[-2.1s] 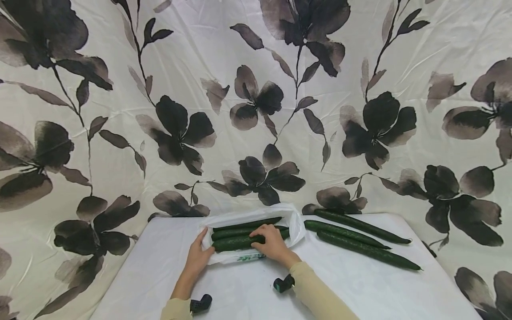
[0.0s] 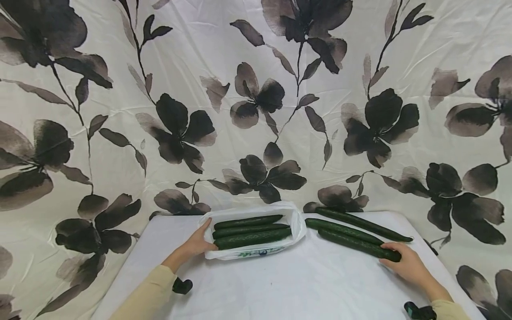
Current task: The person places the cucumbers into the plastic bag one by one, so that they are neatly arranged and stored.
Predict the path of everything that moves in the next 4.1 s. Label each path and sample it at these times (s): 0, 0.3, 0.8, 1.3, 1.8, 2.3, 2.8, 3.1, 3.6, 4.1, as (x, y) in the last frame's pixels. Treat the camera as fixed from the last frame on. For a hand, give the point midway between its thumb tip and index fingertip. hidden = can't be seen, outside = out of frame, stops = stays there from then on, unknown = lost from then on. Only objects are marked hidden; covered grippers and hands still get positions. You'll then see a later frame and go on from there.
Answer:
dark green cucumber: (368, 248) (367, 249) (366, 253) (348, 241) (313, 224) (274, 214) (255, 207) (248, 206) (241, 211) (243, 216)
right hand: (369, 251) (361, 250) (347, 248) (331, 238) (297, 223) (263, 212) (245, 207) (239, 205) (231, 211) (232, 216)

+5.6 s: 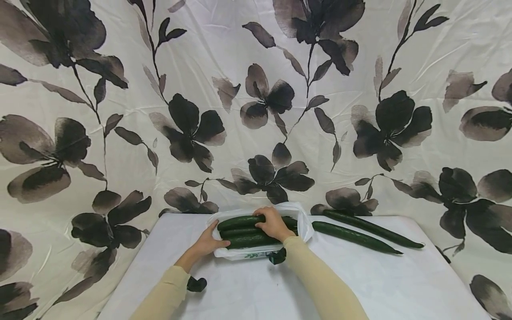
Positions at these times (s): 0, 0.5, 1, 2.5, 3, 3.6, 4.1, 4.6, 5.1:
right hand: (246, 219) (246, 220) (245, 219) (267, 221) (289, 221) (318, 223) (334, 224) (337, 228) (332, 229)

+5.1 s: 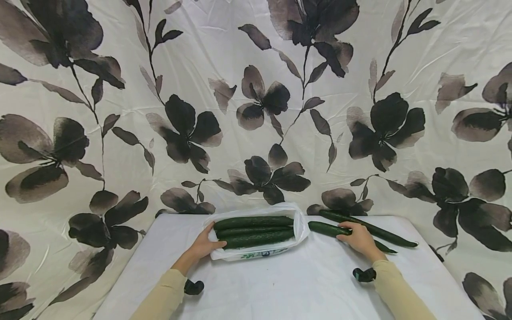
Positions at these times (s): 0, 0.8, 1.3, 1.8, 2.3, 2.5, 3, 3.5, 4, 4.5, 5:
dark green cucumber: (353, 236) (352, 235) (346, 223) (322, 217) (292, 217) (282, 217) (263, 219) (255, 222) (255, 223) (255, 226) (256, 228)
right hand: (328, 229) (328, 229) (324, 218) (301, 214) (273, 216) (264, 216) (247, 217) (238, 220) (237, 221) (237, 223) (238, 226)

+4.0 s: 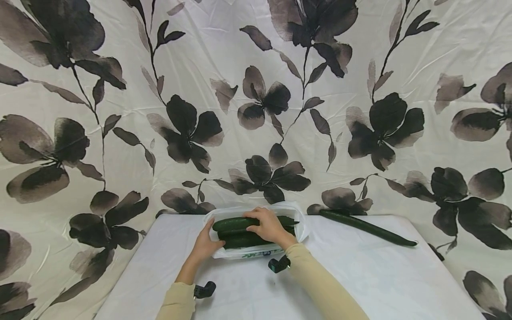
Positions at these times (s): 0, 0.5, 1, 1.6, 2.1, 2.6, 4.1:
right hand: (237, 221) (238, 223) (239, 226) (239, 228) (240, 227) (251, 225) (304, 222)

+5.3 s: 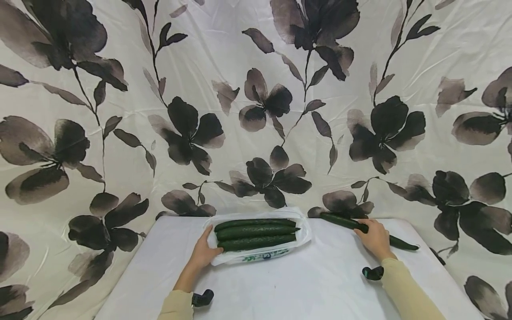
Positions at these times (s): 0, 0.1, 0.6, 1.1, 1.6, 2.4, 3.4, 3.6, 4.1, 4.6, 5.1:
long slender dark green cucumber: (370, 230) (369, 230) (369, 230) (368, 230) (361, 219) (321, 214) (273, 215) (266, 216) (258, 219) stops
right hand: (348, 223) (349, 223) (348, 225) (346, 222) (340, 213) (301, 212) (257, 213) (251, 214) (243, 216) stops

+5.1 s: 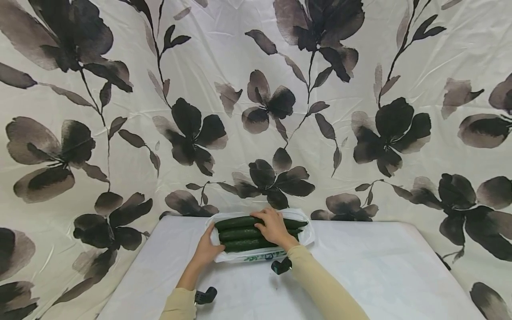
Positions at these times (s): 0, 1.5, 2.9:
right hand: (245, 218) (260, 219) (309, 217)

